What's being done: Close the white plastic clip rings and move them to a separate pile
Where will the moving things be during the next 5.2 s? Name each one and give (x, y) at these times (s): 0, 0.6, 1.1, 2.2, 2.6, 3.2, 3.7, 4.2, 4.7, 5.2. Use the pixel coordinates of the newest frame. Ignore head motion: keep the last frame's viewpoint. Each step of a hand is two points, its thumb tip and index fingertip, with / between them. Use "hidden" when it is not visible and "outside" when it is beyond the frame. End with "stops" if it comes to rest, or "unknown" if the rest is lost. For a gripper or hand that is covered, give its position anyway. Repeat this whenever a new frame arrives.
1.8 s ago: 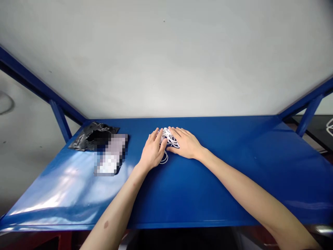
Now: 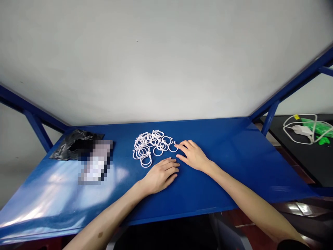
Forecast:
white plastic clip ring: (173, 147) (173, 152) (172, 160) (174, 162) (191, 147) (201, 141) stops
white plastic clip ring: hidden hidden (167, 139) (167, 139) (167, 139) (169, 140) (178, 150) (177, 154) stops
left hand: (176, 175)/(180, 172) (167, 149)/(168, 144) (171, 156)/(170, 154) (174, 163)/(173, 164) (168, 152)/(170, 148) (171, 142)/(173, 143) (179, 159)/(181, 156) (174, 153)/(175, 152) stops
right hand: (177, 155)/(174, 147) (177, 157)/(174, 157) (177, 160)/(175, 156) (176, 161)/(174, 164) (190, 142)/(188, 142) (185, 144)/(182, 144) (180, 150)/(178, 152) (179, 153)/(177, 154) (180, 153)/(179, 156) (179, 154)/(178, 157)

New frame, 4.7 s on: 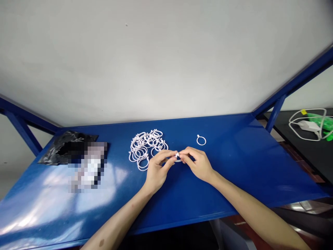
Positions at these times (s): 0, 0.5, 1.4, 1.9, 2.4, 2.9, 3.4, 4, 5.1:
white plastic clip ring: (177, 158) (177, 158) (199, 142) stops
white plastic clip ring: (163, 147) (163, 147) (163, 147) (174, 151) (176, 154) (177, 157) (175, 156) (175, 158) (195, 137)
white plastic clip ring: hidden hidden hidden hidden hidden hidden hidden (161, 147) (169, 148)
left hand: (176, 157)/(178, 154) (175, 156)/(176, 155) (163, 151)/(164, 150) (176, 158)/(178, 157) (173, 155)/(173, 154) (175, 155)/(177, 152) (174, 154)/(173, 152) (175, 156)/(176, 156) (172, 155)/(172, 155)
right hand: (181, 155)/(179, 158) (179, 155)/(178, 159) (198, 137)/(196, 138) (181, 151)/(178, 151) (177, 161)/(176, 163) (181, 155)/(178, 148) (178, 156)/(176, 155) (178, 157)/(177, 160) (181, 150)/(178, 145)

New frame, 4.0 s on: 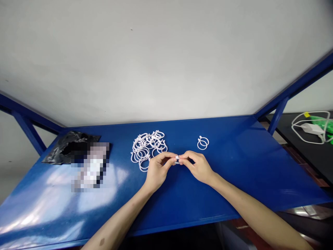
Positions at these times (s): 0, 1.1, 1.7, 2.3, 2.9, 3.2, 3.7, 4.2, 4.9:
white plastic clip ring: (177, 160) (196, 139) stops
white plastic clip ring: (162, 148) (171, 150) (179, 158) (178, 158) (179, 162) (186, 153) (195, 141) stops
white plastic clip ring: hidden (161, 134) (161, 134) (161, 134) (161, 134) (161, 134) (160, 132) (176, 155) (177, 159)
left hand: (177, 157)/(178, 157) (174, 156)/(173, 156) (176, 159)/(179, 155) (176, 157)/(177, 154) (178, 161)/(180, 161) (167, 150)/(168, 144) (160, 135)/(161, 136) (172, 158)/(177, 158) (174, 157)/(174, 155)
right hand: (180, 158)/(179, 161) (183, 151)/(180, 147) (182, 158)/(174, 151) (180, 155)/(179, 157) (182, 159)/(177, 163) (187, 148)/(183, 148) (195, 139)/(194, 135) (182, 151)/(178, 149) (179, 157)/(177, 155)

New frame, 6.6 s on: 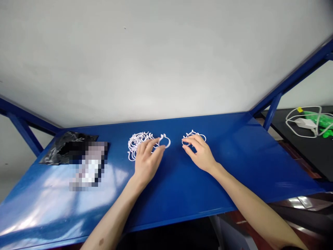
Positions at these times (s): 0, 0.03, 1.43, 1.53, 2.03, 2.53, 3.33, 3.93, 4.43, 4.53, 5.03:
white plastic clip ring: (164, 142) (168, 144) (175, 157) (176, 158) (175, 161) (181, 152) (190, 146) stops
white plastic clip ring: hidden hidden hidden hidden hidden hidden (172, 153) (177, 156) (179, 160) (179, 160) (178, 151)
left hand: (162, 149)/(165, 147) (165, 151)/(168, 149) (174, 156)/(175, 156) (175, 157)/(175, 155) (175, 158)/(175, 159) (167, 153)/(166, 147) (175, 160)/(174, 161) (171, 158)/(171, 154) (168, 155)/(174, 150) (165, 154)/(171, 152) (155, 157)/(167, 145)
right hand: (185, 146)/(182, 142) (184, 147)/(181, 143) (178, 155)/(175, 154) (178, 155)/(177, 154) (177, 157)/(177, 161) (181, 149)/(180, 151) (175, 155)/(174, 153) (179, 153)/(176, 153) (178, 154)/(174, 156) (178, 153)/(175, 155) (181, 148)/(178, 147)

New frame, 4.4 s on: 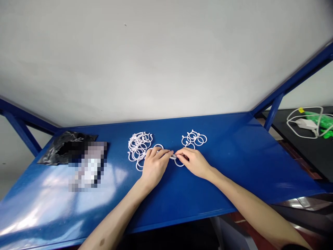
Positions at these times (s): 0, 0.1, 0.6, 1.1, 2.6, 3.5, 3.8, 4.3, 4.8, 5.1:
white plastic clip ring: (179, 160) (179, 161) (179, 152) (173, 156) (171, 151) (175, 155) (175, 157) (175, 162) (193, 143) (195, 140)
left hand: (168, 156)/(174, 150) (165, 155)/(171, 152) (155, 158)/(167, 146) (171, 157)/(173, 155) (167, 155)/(168, 157) (171, 152)/(172, 153) (173, 154)/(174, 153) (175, 161)/(175, 161) (161, 153)/(158, 151) (160, 152)/(161, 155)
right hand: (178, 155)/(174, 156) (178, 154)/(175, 156) (182, 149)/(178, 147) (176, 157)/(174, 157) (177, 151)/(173, 149) (176, 152)/(175, 155) (177, 154)/(178, 156) (175, 159)/(176, 164) (192, 139)/(189, 140) (195, 136)/(192, 134)

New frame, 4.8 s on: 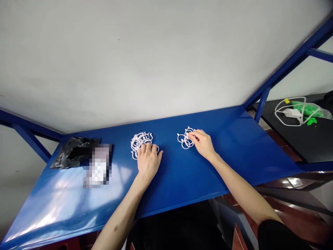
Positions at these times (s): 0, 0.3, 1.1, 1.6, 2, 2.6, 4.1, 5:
white plastic clip ring: (155, 149) (157, 147) (175, 151) (173, 155) (181, 145) (199, 133) (199, 134) hidden
white plastic clip ring: hidden hidden hidden hidden hidden (151, 148) (171, 156) (185, 132)
white plastic clip ring: hidden hidden (143, 165) (143, 165) (143, 165) (143, 165) (143, 165) (152, 162)
left hand: (161, 150)/(159, 148) (161, 149)/(161, 152) (171, 151)/(171, 150) (170, 153)/(172, 154) (165, 150)/(166, 147) (153, 147)/(154, 148) (169, 152)/(170, 154) (150, 158)/(155, 156)
right hand: (188, 135)/(186, 136) (191, 133)/(188, 130) (177, 149)/(175, 149) (174, 154)/(173, 155) (182, 142)/(180, 142) (201, 130)/(199, 129) (173, 154)/(173, 156) (182, 131)/(182, 129)

